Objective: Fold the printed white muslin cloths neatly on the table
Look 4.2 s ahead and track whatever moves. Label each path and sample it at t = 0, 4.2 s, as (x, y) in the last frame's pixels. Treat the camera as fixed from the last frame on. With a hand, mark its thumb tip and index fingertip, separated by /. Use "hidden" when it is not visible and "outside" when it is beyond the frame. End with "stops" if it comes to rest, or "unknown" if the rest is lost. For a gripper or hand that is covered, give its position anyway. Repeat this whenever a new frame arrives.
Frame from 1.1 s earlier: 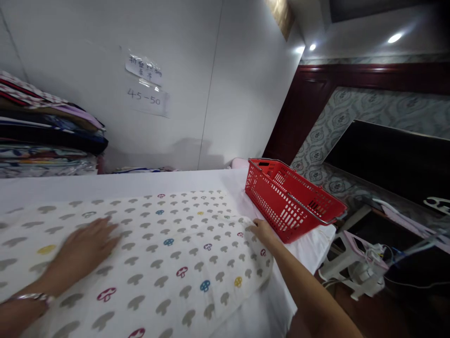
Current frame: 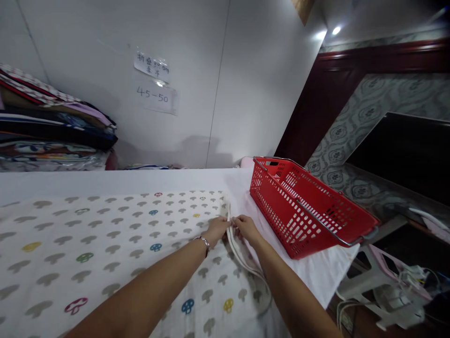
white muslin cloth with mushroom print: (112, 252) (139, 237)
right hand: (234, 219)/(234, 224) (251, 218)/(249, 220)

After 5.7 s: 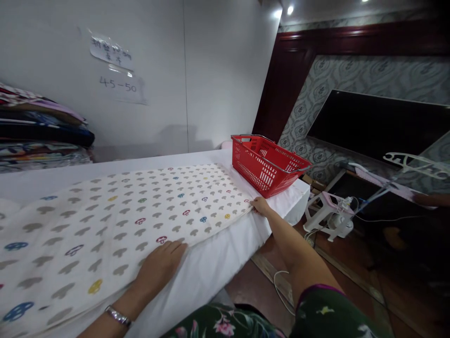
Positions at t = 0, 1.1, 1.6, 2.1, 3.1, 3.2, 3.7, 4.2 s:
white muslin cloth with mushroom print: (134, 214) (127, 208) (118, 219) (124, 218) (144, 204) (145, 204) (144, 202) (143, 201)
left hand: (179, 251)/(186, 247) (173, 254)/(183, 253) (177, 267)/(191, 263) (184, 262)/(192, 257) (137, 189)/(137, 196) (136, 189)/(137, 196) (133, 186)/(133, 193) (126, 187)/(129, 193)
right hand: (250, 202)/(251, 204) (251, 202)/(252, 205) (255, 204)/(255, 207) (213, 198)/(212, 189) (204, 192)/(202, 194) stops

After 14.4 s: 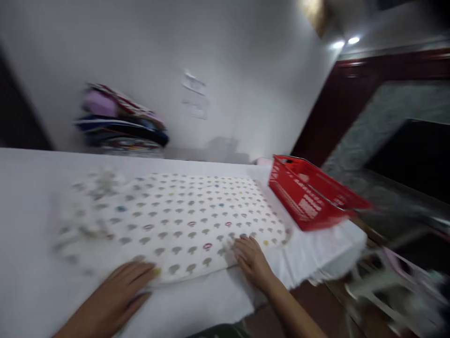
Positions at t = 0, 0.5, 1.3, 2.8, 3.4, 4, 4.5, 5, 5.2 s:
white muslin cloth with mushroom print: (179, 214) (197, 224) (183, 222) (187, 221) (184, 221) (181, 222) (174, 227) (176, 225) (176, 224)
left hand: (140, 295)/(160, 279) (105, 300)/(120, 291) (54, 292)/(85, 272) (84, 253)/(111, 248) (59, 269)/(80, 264) (49, 285)/(56, 284) (6, 307)/(23, 303) (28, 295)/(41, 292) (28, 297)/(42, 291)
right hand: (238, 258)/(232, 246) (162, 300)/(139, 294) (143, 297)/(134, 296) (141, 299)/(123, 291) (140, 300)/(125, 290) (140, 298)/(128, 287) (135, 300)/(124, 295) (128, 296)/(115, 294) (124, 298)/(115, 303)

